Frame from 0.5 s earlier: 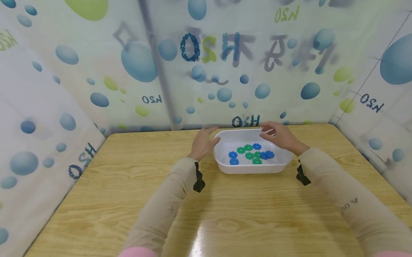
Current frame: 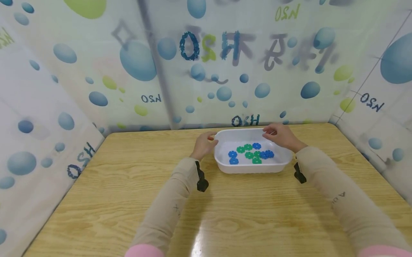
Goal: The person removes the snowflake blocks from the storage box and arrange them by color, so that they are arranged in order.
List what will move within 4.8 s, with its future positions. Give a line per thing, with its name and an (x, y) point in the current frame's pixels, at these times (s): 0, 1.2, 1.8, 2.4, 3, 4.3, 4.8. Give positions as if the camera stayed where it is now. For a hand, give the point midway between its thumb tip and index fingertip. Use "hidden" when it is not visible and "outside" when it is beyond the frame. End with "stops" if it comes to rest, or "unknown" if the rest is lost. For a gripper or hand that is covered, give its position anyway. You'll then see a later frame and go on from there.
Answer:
right hand: (260, 134) (253, 143) (252, 144) (248, 147) stops

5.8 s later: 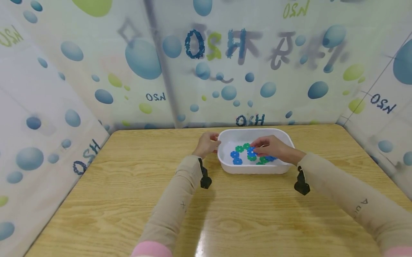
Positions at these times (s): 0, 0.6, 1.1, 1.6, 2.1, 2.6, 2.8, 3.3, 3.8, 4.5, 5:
blue snowflake block: (252, 152) (246, 162) (237, 178) (228, 187) (225, 186) stops
right hand: (249, 148) (243, 157) (233, 174) (226, 184) (222, 183) (222, 183) (221, 182) (223, 181) (231, 173) (250, 141) (258, 140)

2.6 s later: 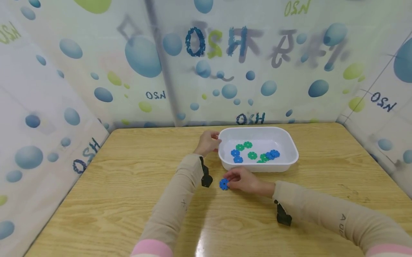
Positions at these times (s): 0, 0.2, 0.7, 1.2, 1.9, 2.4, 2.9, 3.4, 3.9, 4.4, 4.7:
right hand: (222, 182) (222, 181) (224, 180) (232, 171) (251, 140) (259, 138) (259, 139) (261, 142) (262, 146) stops

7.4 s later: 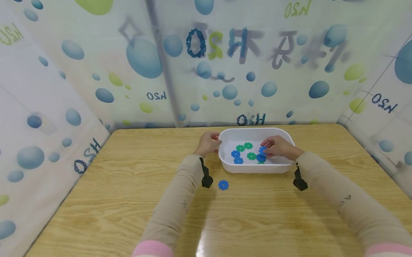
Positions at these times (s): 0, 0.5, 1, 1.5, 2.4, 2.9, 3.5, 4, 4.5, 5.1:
blue snowflake block: (263, 150) (260, 153) (254, 157) (246, 172) (239, 186) stops
right hand: (259, 149) (255, 150) (250, 155) (240, 170) (234, 184) (232, 183) (233, 184) (235, 183) (238, 169) (248, 148)

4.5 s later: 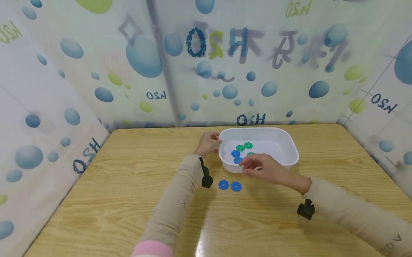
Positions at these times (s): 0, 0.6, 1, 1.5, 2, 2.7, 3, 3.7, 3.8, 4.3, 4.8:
blue snowflake block: (261, 158) (261, 158) (261, 158) (261, 158) (260, 157) (259, 156) (259, 156) (260, 155) (260, 155) (257, 151) (250, 154)
right hand: (238, 169) (248, 148) (253, 149) (254, 151) (253, 155) (254, 157) (253, 156) (256, 152) (256, 152) (252, 150) (247, 152)

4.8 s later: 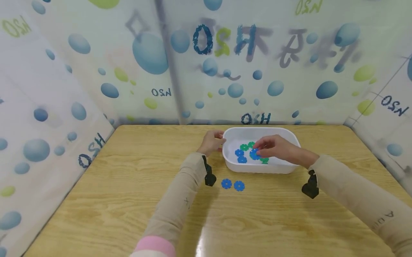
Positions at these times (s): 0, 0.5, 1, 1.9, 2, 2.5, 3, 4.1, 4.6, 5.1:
blue snowflake block: (255, 154) (252, 171) (252, 183) (254, 186) stops
right hand: (252, 152) (248, 168) (249, 180) (251, 183) (251, 182) (250, 183) (251, 183) (256, 156) (246, 152) (238, 150)

